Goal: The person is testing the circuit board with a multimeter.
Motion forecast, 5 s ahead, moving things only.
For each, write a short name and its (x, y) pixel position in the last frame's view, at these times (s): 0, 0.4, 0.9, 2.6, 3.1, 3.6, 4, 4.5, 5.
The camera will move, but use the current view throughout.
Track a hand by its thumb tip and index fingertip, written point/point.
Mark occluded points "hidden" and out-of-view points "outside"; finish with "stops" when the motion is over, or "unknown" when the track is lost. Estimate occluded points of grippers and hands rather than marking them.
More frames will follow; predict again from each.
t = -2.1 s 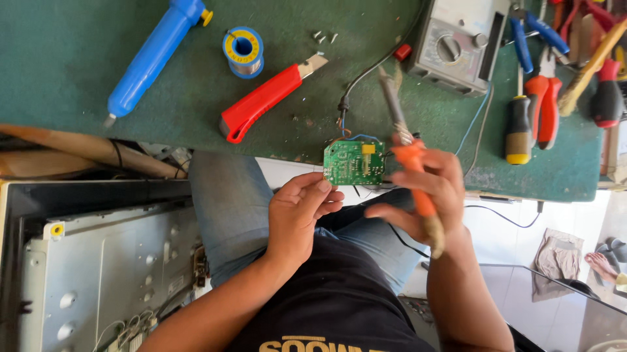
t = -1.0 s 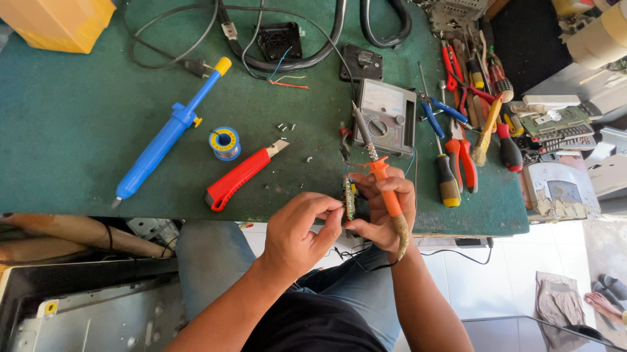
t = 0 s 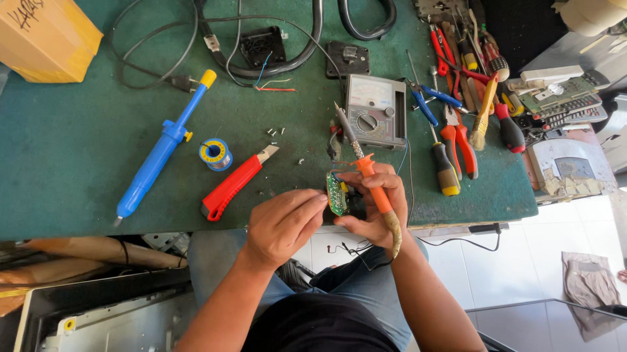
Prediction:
green circuit board: (336, 195) (334, 195) (328, 193) (318, 203) stops
orange soldering iron: (366, 167) (368, 168) (363, 170) outside outside (537, 142) (544, 165) (516, 213) (435, 242)
left hand: (326, 203)/(328, 198) (326, 203)/(326, 199) (316, 202)/(316, 202) (274, 195)/(274, 188) unknown
right hand: (335, 226)/(368, 184) (337, 225)/(370, 186) (335, 225)/(366, 186) (574, 40)/outside (465, 26)/outside (562, 150)/(541, 158) (567, 171)/(546, 180) (554, 230)/(535, 223) (455, 261)/(454, 247)

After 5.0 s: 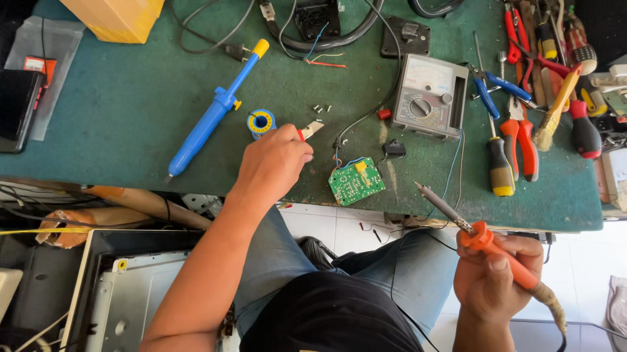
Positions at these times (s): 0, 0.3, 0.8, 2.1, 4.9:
orange soldering iron: (479, 238) (459, 246) (414, 254) (428, 231) (534, 6)
left hand: (305, 156)/(305, 159) (301, 150)/(305, 147) (302, 182)/(321, 148) (327, 179)/(338, 152) (251, 176)/(254, 167)
right hand: (500, 260)/(500, 246) (473, 266)/(483, 254) (412, 268)/(424, 276) (446, 243)/(449, 242) (551, 30)/(522, 14)

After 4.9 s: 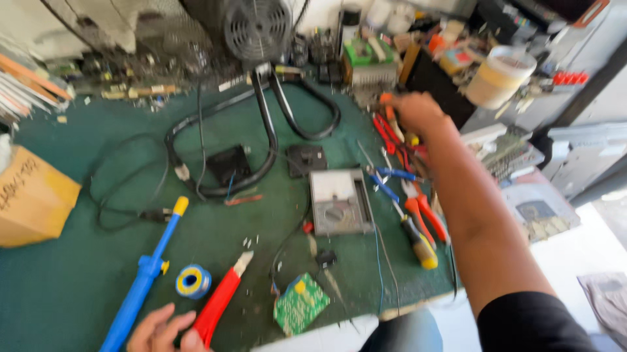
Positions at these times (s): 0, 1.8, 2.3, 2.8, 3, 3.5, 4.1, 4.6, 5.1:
left hand: (186, 327)/(189, 314) outside unknown
right hand: (407, 113)/(384, 106) outside outside outside outside outside outside outside outside

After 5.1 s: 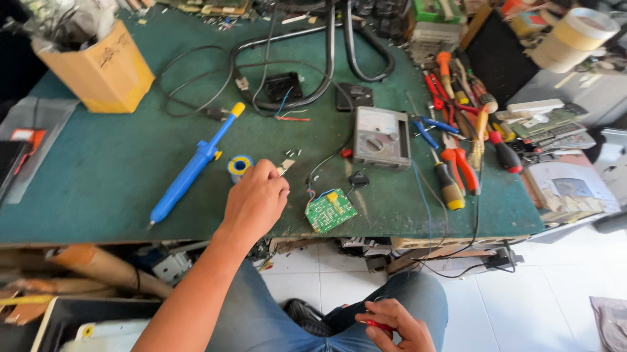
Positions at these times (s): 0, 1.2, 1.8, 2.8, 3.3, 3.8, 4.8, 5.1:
red and black multimeter probes: (377, 325) (338, 126) (342, 121) (353, 119) stops
tiny electronic component: hidden (301, 90) (293, 96) (337, 120) stops
left hand: (283, 191)/(281, 195) (300, 92)/(297, 84) (288, 98)/(289, 94) (334, 119)/(335, 114) stops
right hand: (368, 326)/(369, 303) (326, 139)/(321, 135) (333, 135)/(324, 129) (340, 124)/(347, 104) (343, 125)/(344, 111) stops

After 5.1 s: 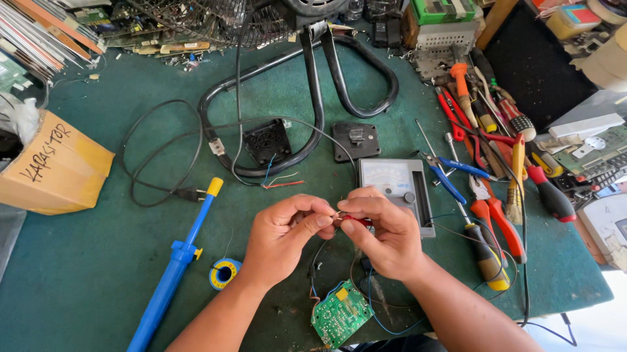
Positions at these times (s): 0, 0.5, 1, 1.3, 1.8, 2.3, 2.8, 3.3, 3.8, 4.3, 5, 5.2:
red and black multimeter probes: (356, 219) (356, 219) (359, 218) (358, 218) (356, 219) (358, 219) (357, 218) (356, 217) (355, 217) (354, 218) (451, 249) outside
tiny electronic component: (334, 216) (335, 215) (333, 217) (332, 216) (334, 216) (334, 215) (332, 216) (330, 211) (330, 212) (330, 212) (358, 314) (368, 351)
left hand: (328, 215)/(330, 210) (329, 216)/(330, 211) (325, 219)/(327, 214) (324, 217)/(326, 211) (329, 215)/(329, 210) (328, 216)/(329, 212) (325, 217)/(326, 212) (319, 206)/(326, 206) (322, 206)/(327, 203) (321, 207)/(327, 204) (248, 242)/(257, 235) outside
right hand: (344, 221)/(342, 206) (344, 220)/(342, 206) (347, 221)/(343, 206) (346, 222)/(346, 204) (341, 222)/(342, 205) (341, 222)/(341, 208) (344, 223)/(343, 207) (342, 219)/(342, 202) (338, 222)/(341, 203) (335, 221)/(339, 204) (443, 259)/(453, 240) outside

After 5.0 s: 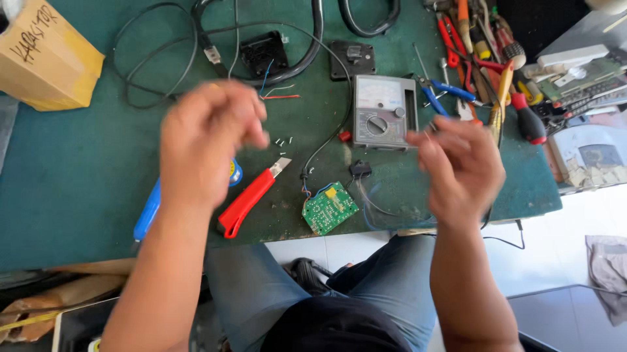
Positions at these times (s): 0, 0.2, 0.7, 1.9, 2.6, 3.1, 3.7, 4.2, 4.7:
red and black multimeter probes: (431, 135) (413, 234) (382, 292) (363, 278) (363, 265) (371, 266) stops
tiny electronic component: (345, 201) (352, 228) (371, 305) (351, 282) (351, 270) (351, 269) (352, 267) (352, 263) (356, 261)
left hand: (250, 109)/(258, 110) (307, 240)/(309, 233) (363, 313)/(370, 313) (348, 282)/(346, 274) (350, 271)/(346, 264) (347, 271)/(345, 263) (348, 269)/(345, 264) (348, 265)/(346, 261) (352, 263)/(349, 258)
right hand: (423, 144)/(434, 128) (419, 242)/(428, 234) (373, 305)/(379, 276) (360, 283)/(358, 267) (359, 267)/(354, 255) (364, 267)/(360, 259) (363, 269)/(361, 259) (367, 271)/(364, 256) (365, 269)/(365, 253)

